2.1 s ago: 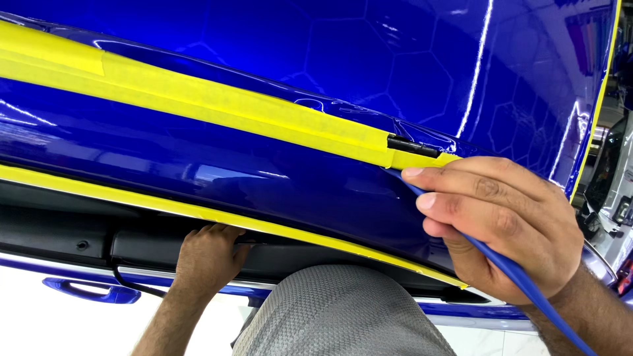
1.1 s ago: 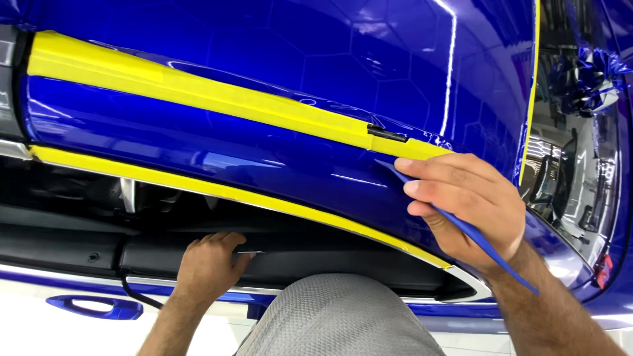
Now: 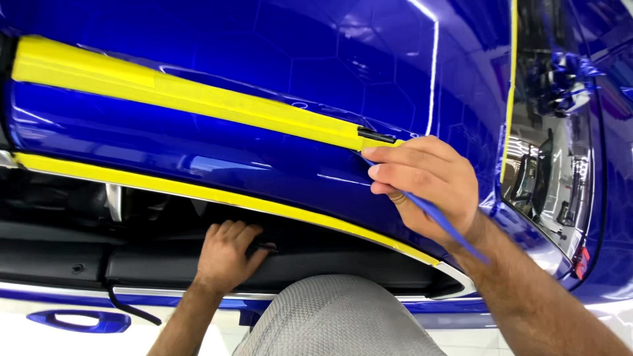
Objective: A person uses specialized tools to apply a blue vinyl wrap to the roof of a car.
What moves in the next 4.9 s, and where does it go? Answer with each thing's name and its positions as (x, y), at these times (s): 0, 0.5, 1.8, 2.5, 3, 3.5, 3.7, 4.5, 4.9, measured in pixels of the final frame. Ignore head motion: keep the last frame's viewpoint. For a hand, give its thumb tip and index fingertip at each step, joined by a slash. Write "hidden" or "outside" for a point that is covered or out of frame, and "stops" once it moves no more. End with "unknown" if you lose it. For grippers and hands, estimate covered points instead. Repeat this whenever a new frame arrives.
blue plastic tucking tool: (427, 208) (438, 201) (463, 340) (469, 315) (480, 222) (479, 214) (483, 217) (480, 205) (475, 202)
black utility knife: (261, 245) (266, 278) (300, 332) (384, 309) (408, 250) (422, 264) (425, 264) (419, 252) (413, 244)
left hand: (267, 248)/(259, 232) (290, 262)/(280, 249) (332, 329)/(329, 316) (385, 272)/(400, 262) (405, 228)/(412, 176) (404, 250)/(412, 171) (407, 251)/(418, 175) (411, 244)/(404, 167) (408, 235)/(400, 159)
right hand: (372, 180)/(373, 174) (383, 180)/(384, 178) (429, 326)/(433, 321) (430, 312)/(427, 292) (440, 209)/(455, 198) (435, 195)/(452, 190) (444, 200)/(459, 194) (439, 189)/(452, 187) (429, 184)/(447, 182)

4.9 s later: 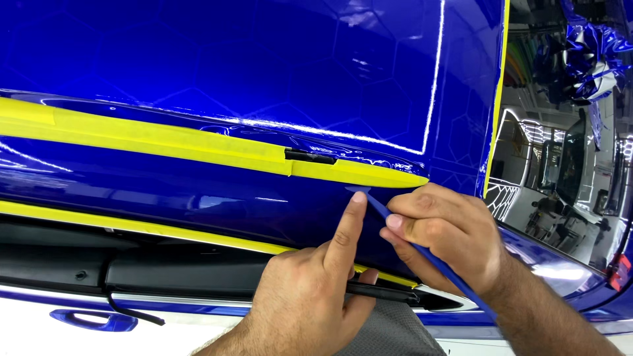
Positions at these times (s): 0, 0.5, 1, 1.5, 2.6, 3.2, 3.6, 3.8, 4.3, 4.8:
blue plastic tucking tool: (429, 253) (413, 256) (417, 256) (398, 261) (419, 307) (392, 256) (391, 256) (394, 257) (384, 268) (398, 299)
black utility knife: (370, 290) (369, 292) (362, 290) (362, 290) (344, 300) (352, 280) (368, 299) (368, 297) (362, 294) (348, 301)
left hand: (371, 276)/(357, 196) (368, 269)/(356, 194) (364, 275)/(353, 198) (363, 271)/(348, 194) (337, 251)/(352, 239) (349, 244)/(356, 212) (362, 253)/(358, 211) (357, 252)/(361, 209) (336, 266)/(359, 209) (344, 281)/(356, 230)
right hand: (383, 229)/(399, 229) (374, 222)/(390, 228) (372, 227)/(388, 229) (362, 219)/(378, 229) (400, 311)/(396, 294) (367, 249)/(374, 239) (369, 240)/(377, 243) (373, 239)/(378, 240) (367, 235)/(371, 243) (366, 266)/(371, 263)

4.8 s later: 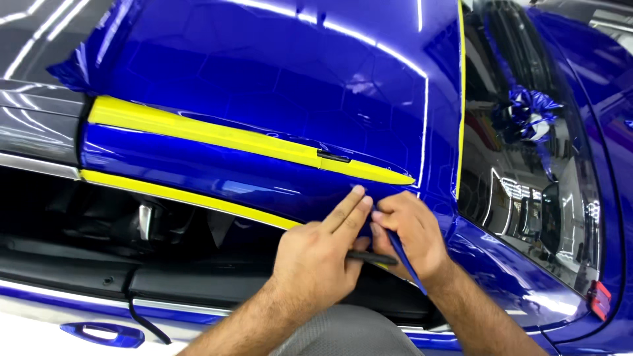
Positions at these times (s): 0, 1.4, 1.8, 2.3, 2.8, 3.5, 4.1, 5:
blue plastic tucking tool: (398, 247) (383, 235) (371, 227) (367, 228) (339, 308) (266, 347) (304, 274) (301, 237)
black utility knife: (361, 255) (347, 256) (339, 250) (339, 242) outside (355, 342) (401, 251) (357, 202)
left hand: (357, 244)/(367, 200) (342, 232)/(353, 193) (328, 231)/(344, 191) (328, 230)/(346, 180) outside/(368, 341) outside/(311, 314) (303, 278)/(313, 261) (348, 236)/(333, 189)
right hand: (375, 224)/(378, 223) (359, 213)/(363, 214) (348, 202)/(355, 207) (345, 194)/(352, 201) (325, 355)/(330, 355) outside/(339, 349) (408, 265)/(390, 238) (371, 220)/(366, 198)

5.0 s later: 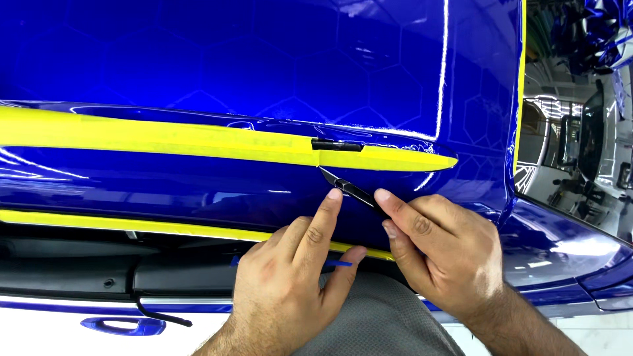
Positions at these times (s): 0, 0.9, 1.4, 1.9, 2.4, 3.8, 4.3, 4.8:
blue plastic tucking tool: (297, 262) (304, 265) (307, 265) (311, 266) (316, 266) (328, 265) (334, 264) (341, 263)
black utility knife: (368, 200) (371, 201) (373, 202) (378, 203) (381, 205) (396, 206) (403, 207) (412, 209)
left hand: (361, 246)/(333, 191) (375, 254)/(337, 192) (378, 256)/(339, 193) (382, 258)/(345, 194) (386, 260)/(348, 195) (398, 262)/(367, 194) (404, 262)/(374, 194) (411, 264)/(383, 195)
right hand: (390, 221)/(381, 194) (389, 217)/(384, 194) (393, 219)/(389, 196) (396, 221)/(393, 197) (400, 222)/(396, 198) (414, 223)/(412, 201) (420, 221)/(419, 202) (428, 223)/(426, 205)

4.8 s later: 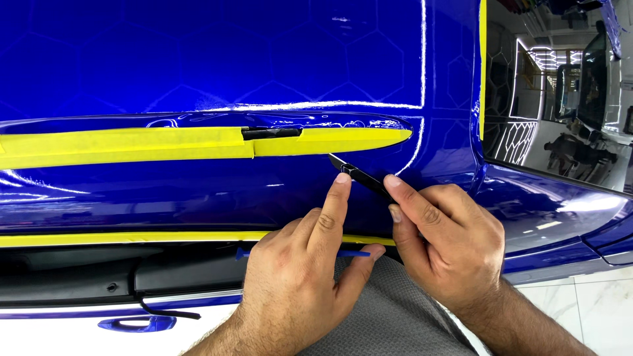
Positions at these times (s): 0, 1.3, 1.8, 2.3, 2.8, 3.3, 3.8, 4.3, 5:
black utility knife: (379, 188) (404, 196) (422, 163) (418, 152) (420, 151) (420, 152) (418, 153) (421, 150) (406, 136)
left hand: (382, 246)/(342, 178) (387, 250)/(356, 179) (380, 238)/(349, 171) (375, 234)/(342, 168) stops
right hand: (398, 201)/(391, 182) (422, 212)/(423, 191) (435, 162)/(433, 156) (422, 146)/(426, 141) (423, 142)/(427, 140) (425, 142)/(427, 141) (423, 143)/(427, 148) (427, 139)/(430, 142) (419, 124)/(418, 121)

